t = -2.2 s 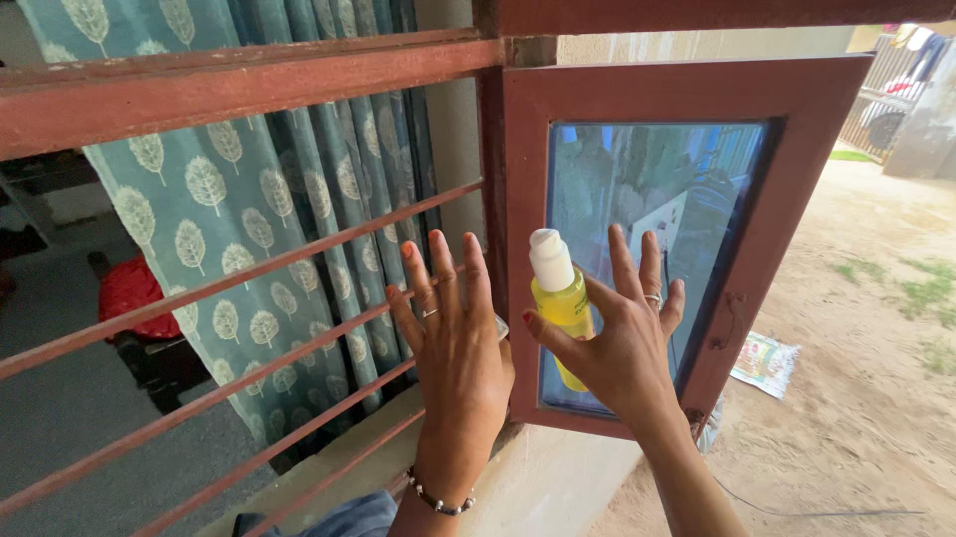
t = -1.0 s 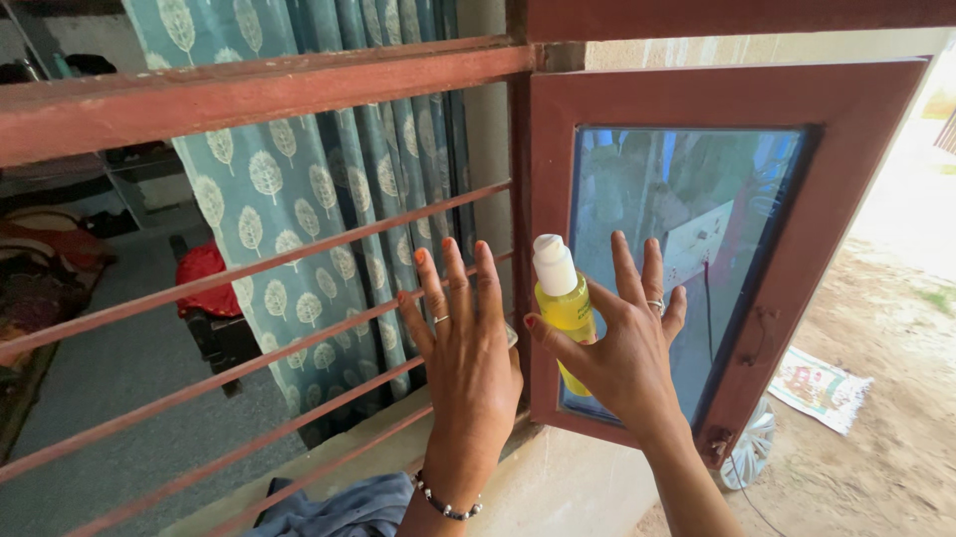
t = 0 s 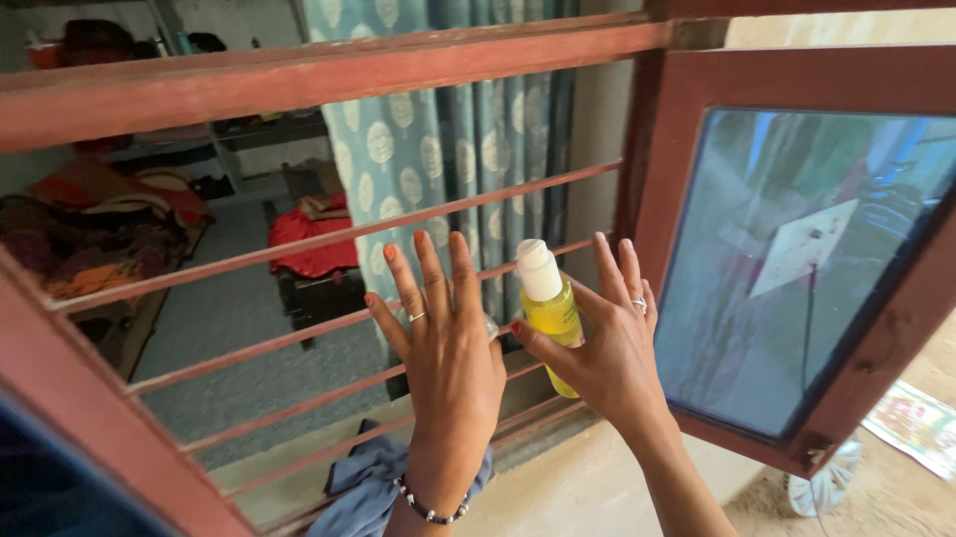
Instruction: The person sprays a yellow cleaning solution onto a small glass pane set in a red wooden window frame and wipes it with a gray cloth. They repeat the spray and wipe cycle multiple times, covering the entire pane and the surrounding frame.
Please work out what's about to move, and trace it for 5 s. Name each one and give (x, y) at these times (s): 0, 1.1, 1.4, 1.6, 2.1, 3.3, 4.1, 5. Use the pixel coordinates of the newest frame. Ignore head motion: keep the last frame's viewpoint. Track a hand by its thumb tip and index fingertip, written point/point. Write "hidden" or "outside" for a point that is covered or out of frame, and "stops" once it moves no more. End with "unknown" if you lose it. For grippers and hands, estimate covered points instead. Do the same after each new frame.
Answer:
yellow spray bottle with white pump: (551, 318) (377, 371) (356, 387) (352, 388) (345, 386) (79, 470) outside outside
small clear bottle cap: (490, 328) (291, 404) (278, 435) (269, 463) hidden hidden (241, 524) (241, 524)
small red-framed glass window shutter: (67, 455) (67, 455) (67, 455) (67, 455) (67, 455) (67, 455) outside outside
left hand: (487, 327)/(453, 237) (327, 416)/(294, 393) (297, 449)/(277, 432) (288, 469)/(264, 461) (300, 475)/(271, 469) outside/(125, 505) outside unknown
right hand: (515, 333)/(545, 281) (348, 386)/(372, 343) (335, 404)/(351, 352) (334, 406)/(345, 368) (328, 407)/(331, 363) outside/(33, 303) outside outside

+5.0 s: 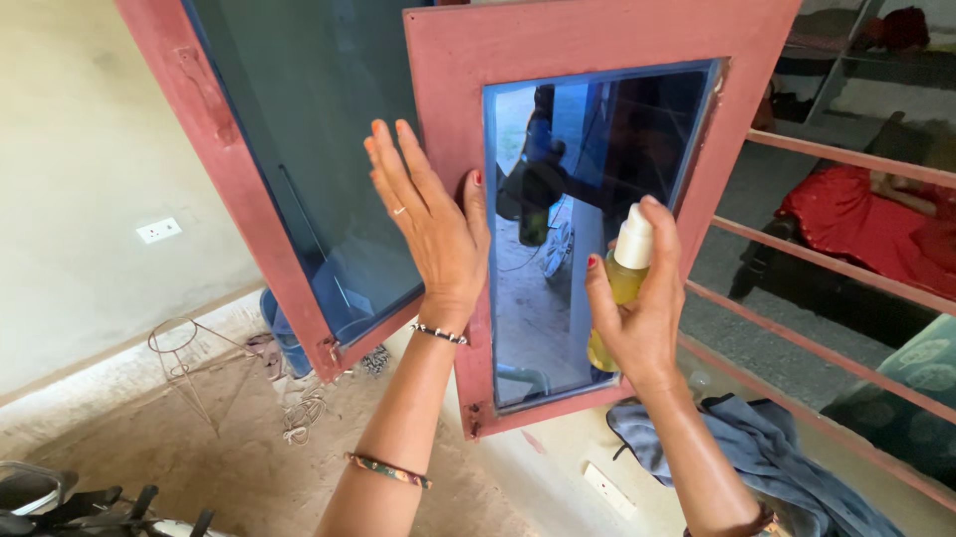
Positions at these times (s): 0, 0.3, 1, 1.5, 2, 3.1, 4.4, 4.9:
yellow spray bottle with white pump: (621, 286) (622, 284) (699, 265) (652, 276) (616, 380) (710, 264) (600, 176) (568, 315)
left hand: (472, 172)/(398, 126) (467, 167)/(398, 121) (466, 165)/(396, 122) (467, 168)/(395, 125) (470, 168)/(400, 128) (472, 167)/(402, 124) (465, 169)/(395, 126) (446, 179)/(408, 135)
right hand: (594, 261)/(648, 204) (588, 260)/(641, 205) (682, 226)/(735, 185) (626, 242)/(681, 200) (591, 358)/(616, 314) (687, 219)/(744, 179) (555, 132)/(591, 52) (533, 297)/(540, 242)

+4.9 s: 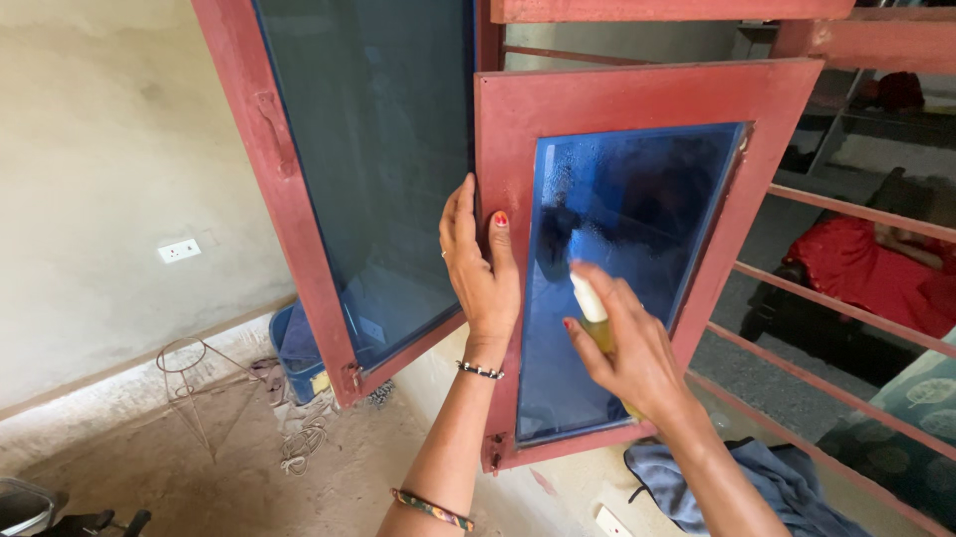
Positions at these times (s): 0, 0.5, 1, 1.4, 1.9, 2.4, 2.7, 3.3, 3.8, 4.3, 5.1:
yellow spray bottle with white pump: (605, 340) (710, 333) (678, 328) (622, 440) (652, 432) (650, 417) (658, 412) (701, 332) (904, 409) outside outside
left hand: (499, 216)/(467, 178) (505, 218)/(457, 185) (506, 223)/(459, 190) (511, 224)/(469, 191) (524, 251)/(465, 212) (538, 270)/(473, 235) (537, 272)/(475, 237) (613, 355)/(616, 296) (906, 447)/(880, 389) outside outside
right hand: (571, 323)/(579, 274) (686, 302)/(720, 260) (648, 302)/(669, 263) (599, 418)/(608, 384) (628, 406)/(649, 375) (631, 394)/(652, 357) (638, 390)/(656, 357) (673, 308)/(731, 269) (878, 398)/(920, 357) outside outside

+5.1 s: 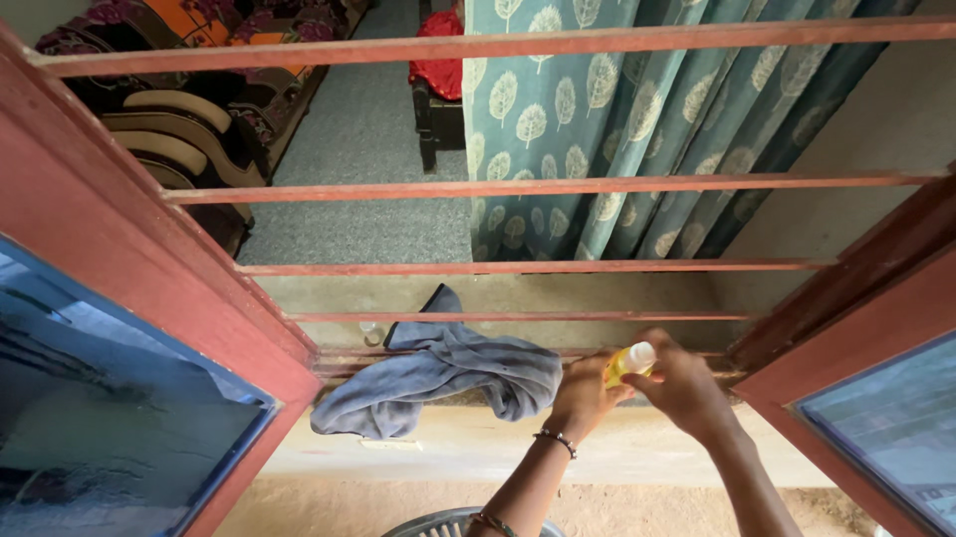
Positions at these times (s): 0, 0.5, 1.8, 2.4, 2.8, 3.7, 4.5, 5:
yellow spray bottle with white pump: (624, 367) (615, 332) (432, 384) outside outside hidden outside outside
gray cloth: (441, 373) (441, 373) (391, 387) (252, 451) outside outside outside outside
small red-framed glass window shutter: (105, 395) (105, 395) (105, 395) (105, 395) (105, 395) (105, 395) (93, 276) (95, 268)
left hand: (635, 392)/(625, 355) (611, 347)/(593, 320) (460, 392)/(434, 366) outside/(209, 507) outside unknown
right hand: (627, 380)/(643, 348) (617, 350)/(640, 326) (497, 356)/(498, 335) (269, 364)/(263, 361) (171, 429)/(185, 360) outside outside outside

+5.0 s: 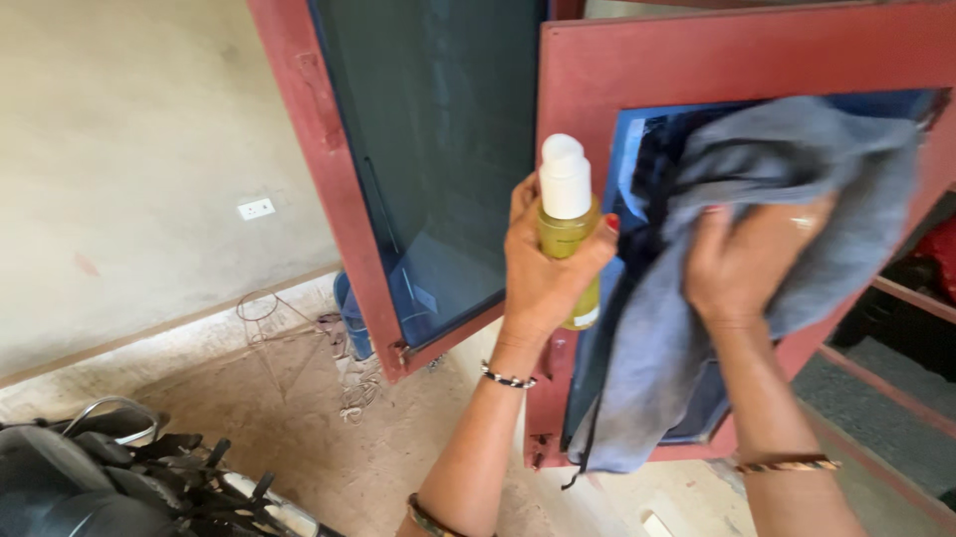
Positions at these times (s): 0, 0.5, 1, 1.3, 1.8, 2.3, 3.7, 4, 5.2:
yellow spray bottle with white pump: (569, 236) (577, 233) (567, 234) (563, 236) (558, 235) (558, 239) (548, 318) (547, 370) (548, 363)
gray cloth: (717, 254) (698, 263) (799, 234) (690, 365) (672, 344) (770, 262) (699, 421) (692, 442) (723, 348)
small red-framed glass window shutter: (717, 268) (737, 263) (713, 264) (712, 262) (713, 268) (707, 273) (693, 299) (681, 302) (691, 301)
left hand: (612, 228)/(590, 206) (614, 238)/(586, 193) (606, 232)/(594, 212) (601, 232)/(588, 208) (595, 231)/(588, 217) (599, 244)/(586, 222) (577, 332)/(573, 314) (573, 376)/(564, 348) (568, 363)/(563, 342)
right hand: (715, 203)/(794, 159) (629, 231)/(691, 182) (733, 171)/(812, 140) (671, 296)/(696, 255) (638, 291)/(664, 240) (703, 196)/(778, 164) (696, 375)/(726, 368) (679, 409)/(712, 428) (617, 267)/(671, 236)

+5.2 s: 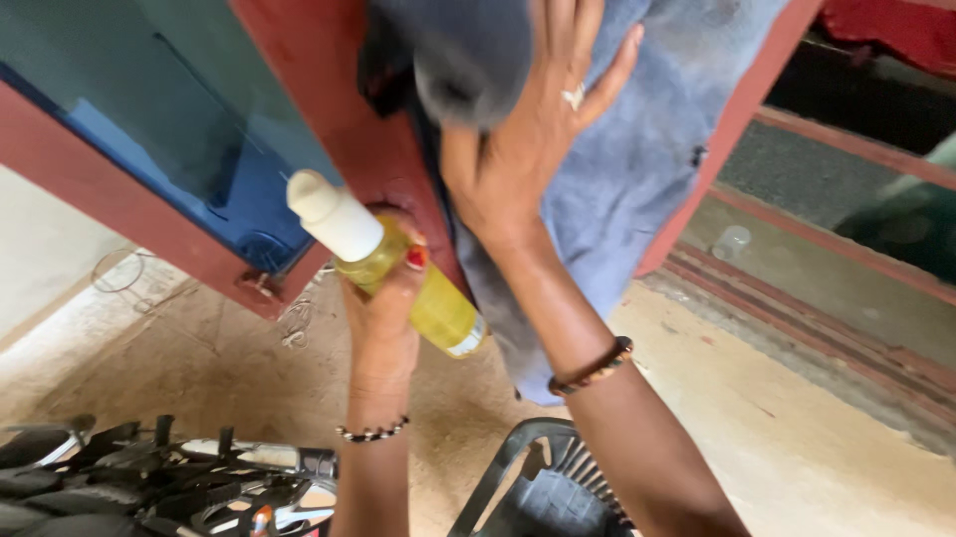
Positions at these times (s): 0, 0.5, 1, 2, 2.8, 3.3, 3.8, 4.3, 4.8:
yellow spray bottle with white pump: (391, 268) (387, 267) (392, 271) (404, 276) (309, 156) (301, 152) (331, 185) (333, 205) (295, 165)
gray cloth: (612, 164) (551, 307) (608, 155) outside (570, 128) (560, 64) (647, 7) (560, 29) (530, 83)
small red-framed glass window shutter: (575, 104) (561, 113) (573, 91) (563, 26) (559, 29) (572, 3) (544, 12) (525, 25) (539, 51)
left hand: (418, 258)/(403, 231) (414, 254)/(397, 227) (418, 255)/(402, 232) (422, 264)/(413, 239) (350, 153)/(324, 106) (355, 140)/(336, 113) (398, 170)/(349, 123) (404, 196)/(367, 171) (378, 137)/(322, 97)
right hand: (436, 89)/(501, 3) (533, 332)/(507, 323) (596, 7)/outside outside (453, 128)/outside (491, 47)/outside outside outside outside

